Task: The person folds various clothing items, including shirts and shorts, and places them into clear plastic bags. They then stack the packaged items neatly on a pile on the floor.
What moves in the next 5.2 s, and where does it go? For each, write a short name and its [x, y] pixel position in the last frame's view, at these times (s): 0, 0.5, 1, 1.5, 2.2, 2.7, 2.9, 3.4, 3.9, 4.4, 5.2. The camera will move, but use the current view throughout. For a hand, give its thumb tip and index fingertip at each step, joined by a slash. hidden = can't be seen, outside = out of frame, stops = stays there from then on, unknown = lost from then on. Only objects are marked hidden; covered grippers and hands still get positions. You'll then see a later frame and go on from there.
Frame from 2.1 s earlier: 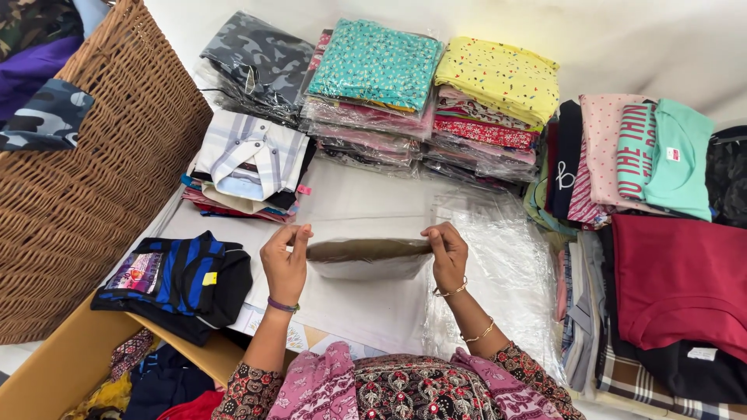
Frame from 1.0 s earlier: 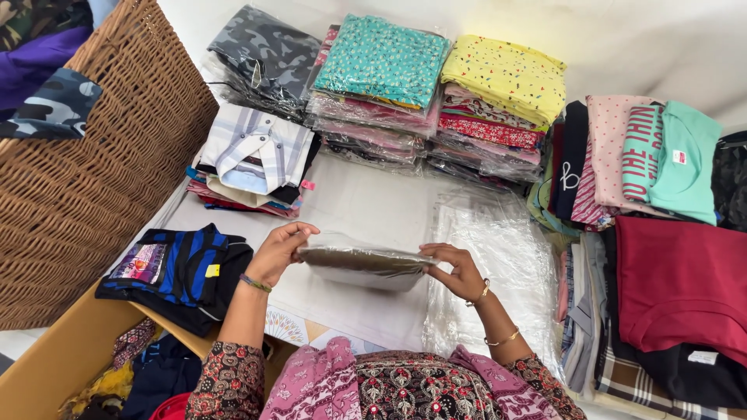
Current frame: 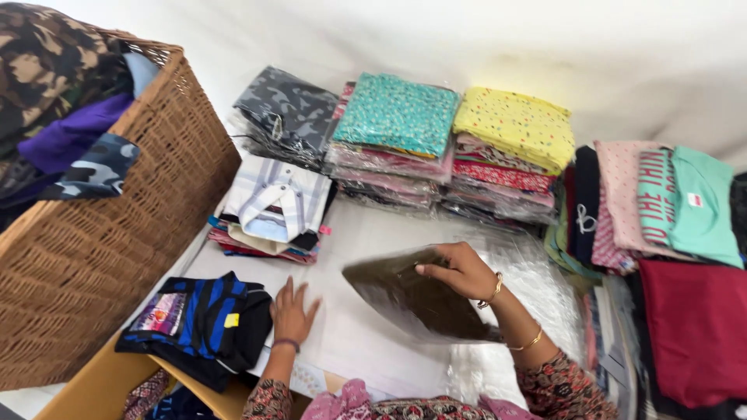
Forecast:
olive green garment in clear bag: [411, 296] [240, 65] [275, 105] [275, 101] [290, 109] stops
clear plastic bag: hidden hidden hidden hidden hidden [510, 320] [518, 317] [489, 307] [422, 273] [388, 283] [392, 273]
left hand: [319, 302]/[304, 284] [313, 318]/[299, 294] [314, 318]/[299, 293] [314, 324]/[298, 300] [316, 317]/[302, 290] [326, 311]/[311, 287] [376, 308]/[366, 286] [432, 291]/[429, 290] [370, 284]/[375, 287] [342, 285]/[341, 292] [324, 261]/[323, 257]
right hand: [423, 264]/[424, 259] [308, 73]/[306, 82] [302, 141]/[295, 145] [273, 151]/[268, 128] [383, 251]/[386, 226] [542, 325]/[541, 316] [547, 305]/[549, 303] [483, 328]/[517, 294] [478, 265]/[471, 260] [438, 303]/[435, 284] [400, 353]/[396, 319]

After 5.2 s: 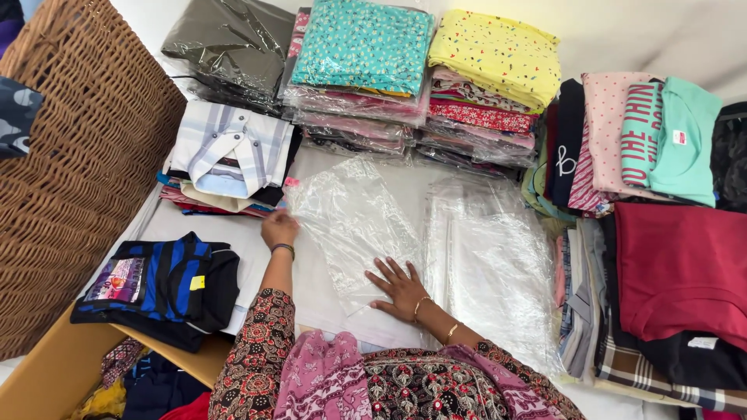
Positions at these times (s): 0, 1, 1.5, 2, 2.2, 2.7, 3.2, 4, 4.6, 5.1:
yellow patterned shorts: [495, 56] [500, 55] [478, 130] [400, 282] [380, 239] [361, 245] [362, 245] [361, 255] [387, 252] [392, 265]
clear plastic bag: [354, 230] [369, 221] stops
left hand: [291, 215]/[290, 211] [360, 273]/[336, 236] [448, 199]/[410, 145] [395, 248]/[409, 234] [330, 223]/[345, 222] [350, 277]/[318, 261] [351, 280]/[334, 268] [394, 274]/[379, 253] [344, 257]/[345, 245] [297, 260]/[291, 255]
right hand: [370, 305]/[365, 272] [558, 76]/[552, 82] [485, 177]/[494, 173] [452, 254]/[436, 238] [434, 227]/[421, 228] [404, 254]/[412, 241] [389, 258]/[400, 242] [406, 255]/[407, 239] [442, 239]/[433, 236] [490, 238]/[487, 237]

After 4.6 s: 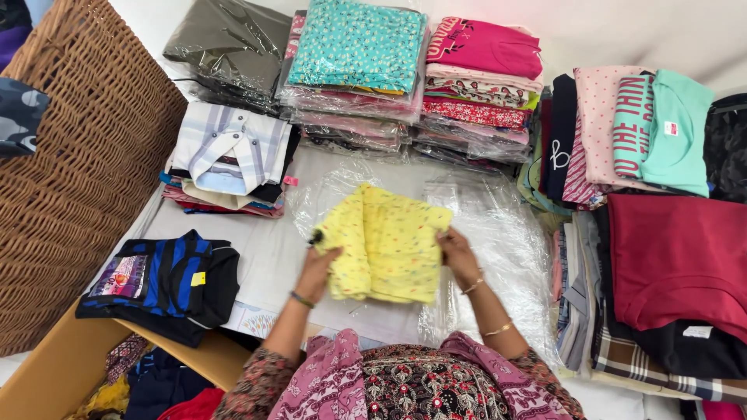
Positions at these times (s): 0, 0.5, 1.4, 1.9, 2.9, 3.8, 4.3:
yellow patterned shorts: [383, 245] [390, 260] [389, 262] [395, 267] [330, 261] [334, 268] [344, 227]
left hand: [341, 250]/[342, 238] [296, 254]/[291, 250] [386, 251]/[389, 215] [417, 271]/[419, 241] [376, 297]/[377, 284] [307, 264]/[300, 264] [361, 280]/[369, 256]
right hand: [437, 232]/[428, 230] [487, 233]/[484, 232] [496, 242]/[492, 240] [501, 237]/[515, 228] [356, 259]/[355, 232] [378, 263]/[384, 238] [428, 225]/[407, 231]

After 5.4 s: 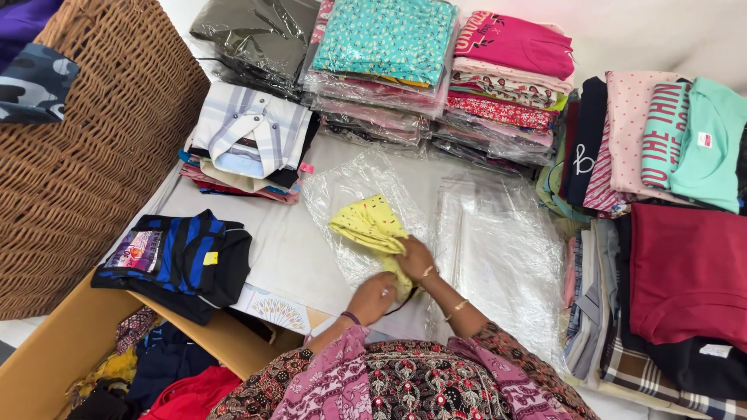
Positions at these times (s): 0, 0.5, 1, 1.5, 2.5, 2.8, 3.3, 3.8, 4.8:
yellow patterned shorts: [372, 231] [450, 231] [462, 248] [487, 226] [390, 241] [377, 210] [379, 220] [373, 218] [386, 247]
clear plastic bag: [360, 210] [355, 210] [362, 208] [374, 201] [379, 231] [378, 229] [377, 228] [374, 225] [385, 248]
left hand: [398, 291]/[394, 279] [387, 264]/[378, 260] [384, 246]/[385, 240] [394, 225]/[379, 212] [434, 262]/[440, 253] [431, 279]/[434, 271] [370, 312]/[374, 255] [371, 302]/[378, 257] [319, 209]/[340, 205]
right hand: [392, 254]/[391, 242] [473, 257]/[471, 234] [488, 274]/[488, 253] [510, 260]/[512, 240] [426, 267]/[424, 258] [394, 240]/[393, 220] [411, 256]/[401, 240] [399, 256]/[387, 236] [432, 213]/[428, 202]

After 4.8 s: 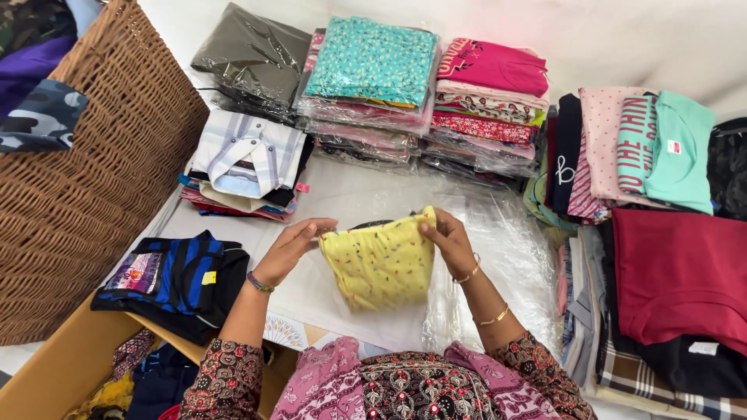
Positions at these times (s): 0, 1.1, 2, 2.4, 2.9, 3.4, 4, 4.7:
yellow patterned shorts: [379, 261] [379, 234] [376, 235] [380, 228] [361, 260] [363, 263] [369, 271] [365, 271]
clear plastic bag: [379, 264] [379, 236] [376, 237] [380, 228] [361, 260] [363, 264] [369, 271] [365, 274]
left hand: [314, 226]/[334, 222] [341, 280]/[344, 285] [381, 283]/[388, 263] [354, 225]/[354, 203] [317, 249]/[304, 227] [367, 257]/[355, 229] [362, 241]/[350, 222] [330, 281]/[306, 278]
right hand: [422, 227]/[418, 217] [434, 260]/[431, 262] [427, 261]/[422, 256] [458, 235]/[452, 223] [396, 258]/[406, 225] [374, 253]/[383, 224] [385, 240]/[397, 216] [386, 312]/[391, 273]

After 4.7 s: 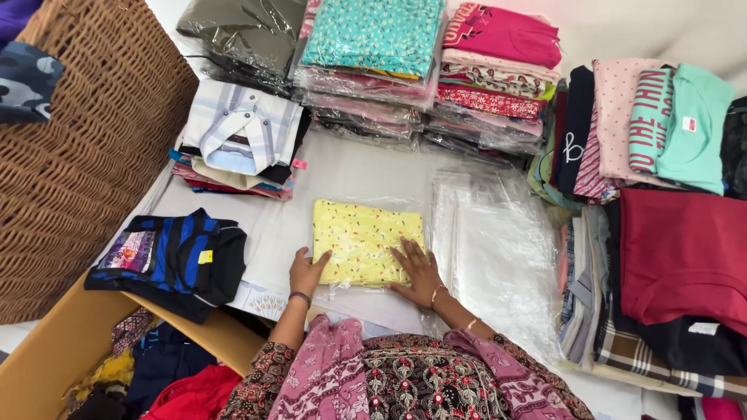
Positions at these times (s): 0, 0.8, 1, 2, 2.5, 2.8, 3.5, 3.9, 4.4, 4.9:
yellow patterned shorts: [366, 244] [365, 244] [360, 232] [258, 4] [247, 4] outside stops
clear plastic bag: [366, 246] [365, 247] [360, 234] [259, 6] [248, 6] outside stops
clear plastic bag: hidden hidden hidden hidden hidden [491, 234] [471, 223] [414, 210] [355, 188] [349, 211]
hot pink printed T-shirt: [502, 34] [502, 34] [502, 34] [502, 34] [502, 34] [502, 34] [502, 34] [502, 34] [502, 34] [499, 15]
left hand: [331, 253]/[306, 249] [329, 245]/[329, 246] [328, 235]/[331, 232] [211, 9]/[214, 15] [214, 29]/[203, 57] [278, 78]/[259, 73] [375, 218]/[394, 186] [404, 230]/[408, 231] [364, 214]/[380, 204] [393, 270]/[388, 259]
right hand: [386, 285]/[392, 246] [409, 251]/[420, 241] [396, 257]/[420, 224] [330, 76]/[346, 35] [399, 200]/[400, 186] [464, 237]/[489, 215] [445, 224]/[445, 217] [452, 188]/[459, 177] [476, 158]/[480, 148] [470, 37]/[479, 7]

